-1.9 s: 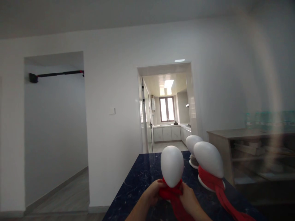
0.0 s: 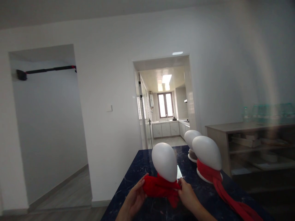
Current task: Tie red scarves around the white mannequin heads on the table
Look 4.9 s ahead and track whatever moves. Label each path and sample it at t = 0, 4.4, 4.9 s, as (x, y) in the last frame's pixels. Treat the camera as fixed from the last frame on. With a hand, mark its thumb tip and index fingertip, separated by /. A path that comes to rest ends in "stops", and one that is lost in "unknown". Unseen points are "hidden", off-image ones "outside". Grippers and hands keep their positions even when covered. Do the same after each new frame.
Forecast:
white mannequin head: (165, 166) (246, 186) (244, 183)
bright red scarf: (162, 188) (240, 207) (233, 201)
left hand: (146, 180)/(148, 175) (165, 198)/(173, 195) (164, 199)/(172, 195)
right hand: (181, 192)/(177, 188) (249, 206)/(249, 196) unknown

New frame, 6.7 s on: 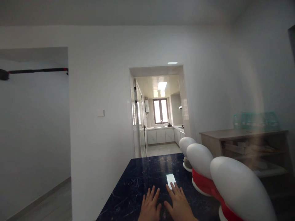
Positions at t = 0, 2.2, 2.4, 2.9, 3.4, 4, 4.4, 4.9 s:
white mannequin head: (240, 192) (193, 183) (164, 159) (151, 173) (156, 169) stops
bright red scarf: (229, 213) (205, 220) (166, 187) (157, 195) (157, 199) (157, 200) (156, 200) (154, 201)
left hand: (159, 209)/(160, 193) (199, 208)/(180, 180) (164, 173)/(155, 161) (156, 187)/(146, 175) (155, 190)/(152, 194) (157, 192)/(157, 193) (155, 192)/(157, 192) (153, 192)/(155, 191)

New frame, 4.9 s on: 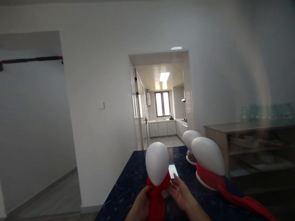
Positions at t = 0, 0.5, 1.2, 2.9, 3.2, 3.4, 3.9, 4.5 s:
bright red scarf: (157, 195) (158, 193) (157, 193) (151, 190) (157, 192) (159, 194) (156, 191) (180, 183)
left hand: (155, 184)/(158, 184) (156, 184)/(157, 181) (154, 182)/(152, 179) (143, 187)/(139, 181) (152, 185)/(150, 181) (154, 183)/(151, 180) unknown
right hand: (173, 176)/(173, 180) (168, 179)/(167, 179) (174, 173)/(170, 175) (182, 170)/(183, 169) (176, 174)/(180, 174) (177, 173)/(179, 175) (169, 191)/(160, 184) (189, 173)/(185, 166)

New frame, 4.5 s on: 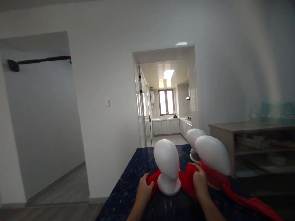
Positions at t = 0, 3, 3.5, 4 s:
bright red scarf: (183, 181) (163, 185) (157, 178) (153, 173)
right hand: (192, 172)/(189, 164) (163, 184)/(160, 182) (174, 174)/(171, 173) (171, 179)/(168, 176)

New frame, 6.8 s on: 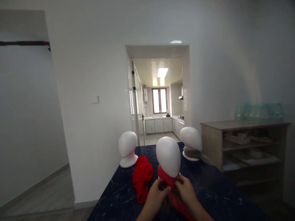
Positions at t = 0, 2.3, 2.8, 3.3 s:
white mannequin head: (168, 161) (168, 161) (167, 163) (163, 166)
long dull red scarf: (171, 185) (184, 180) (150, 169) (125, 171)

